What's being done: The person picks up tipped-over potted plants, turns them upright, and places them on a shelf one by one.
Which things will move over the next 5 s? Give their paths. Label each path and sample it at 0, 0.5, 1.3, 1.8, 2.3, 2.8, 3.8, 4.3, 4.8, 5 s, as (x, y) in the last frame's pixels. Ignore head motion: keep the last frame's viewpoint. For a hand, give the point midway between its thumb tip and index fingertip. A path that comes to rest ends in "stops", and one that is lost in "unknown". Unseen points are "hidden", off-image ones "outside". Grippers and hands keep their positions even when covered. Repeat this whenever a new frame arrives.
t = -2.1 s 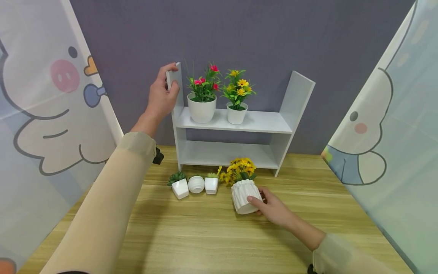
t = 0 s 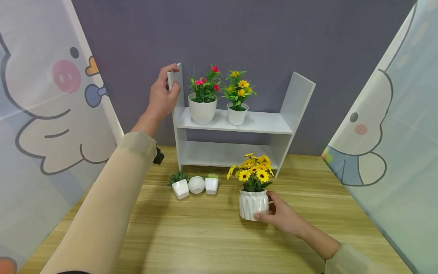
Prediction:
yellow sunflowers in ribbed white pot: (254, 194) (255, 195) (251, 193) (249, 188) (249, 188) (248, 187) (248, 188) (250, 183) (259, 165) (265, 155)
right hand: (260, 209) (260, 212) (255, 201) (252, 195) (246, 199) (243, 197) (246, 198) (250, 193) (262, 176) (266, 168)

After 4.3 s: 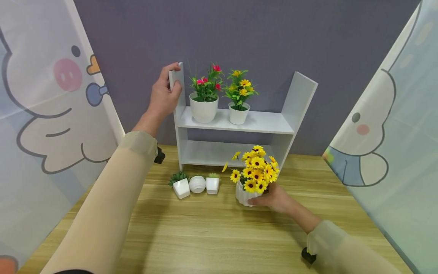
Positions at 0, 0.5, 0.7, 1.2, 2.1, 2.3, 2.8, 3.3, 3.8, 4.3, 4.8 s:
yellow sunflowers in ribbed white pot: (251, 183) (260, 165) (266, 155) (276, 137) (281, 113) (280, 111) (276, 110) (276, 107) stops
right hand: (252, 193) (263, 176) (268, 168) (277, 151) (281, 121) (280, 118) (275, 118) stops

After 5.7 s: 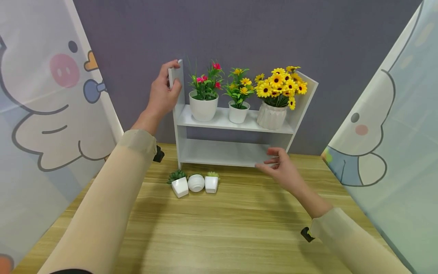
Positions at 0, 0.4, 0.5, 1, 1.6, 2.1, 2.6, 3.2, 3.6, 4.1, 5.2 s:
light green succulent in square white pot: (211, 182) (211, 182) (211, 182) (211, 182) (211, 182) (213, 181) (217, 180) (218, 179) (219, 179) (220, 180) (225, 184)
right hand: (264, 158) (249, 183) (244, 188) (219, 192) (211, 188) (213, 186) (218, 183) (217, 178) (216, 180) (220, 183) (226, 189)

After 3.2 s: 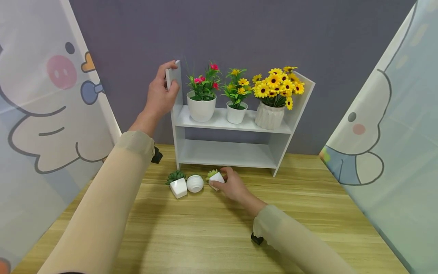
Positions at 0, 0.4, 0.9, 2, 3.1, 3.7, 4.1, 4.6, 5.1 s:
light green succulent in square white pot: (216, 180) (217, 180) (218, 180) (223, 184) (235, 175) (259, 161) (265, 160) (265, 157) (266, 156)
right hand: (215, 178) (215, 180) (218, 183) (225, 189) (237, 177) (263, 163) (270, 162) (271, 160) (272, 159)

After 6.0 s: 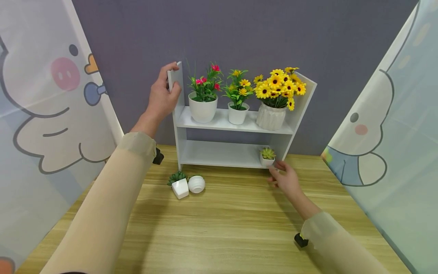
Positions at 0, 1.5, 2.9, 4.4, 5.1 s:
right hand: (277, 166) (226, 194) (196, 186) (199, 193) (204, 197)

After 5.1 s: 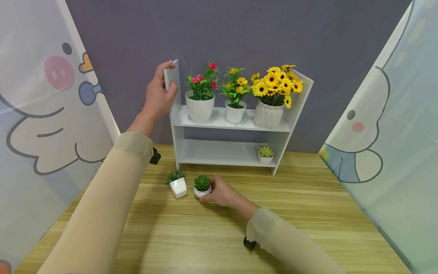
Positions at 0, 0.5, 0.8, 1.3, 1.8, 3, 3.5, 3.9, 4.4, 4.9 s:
green succulent in round white pot: (202, 186) (201, 187) (202, 187) (205, 183) (214, 171) (230, 155) stops
right hand: (202, 196) (201, 194) (201, 193) (204, 189) (215, 175) (229, 159) (231, 158) (233, 159) (238, 166) (232, 182)

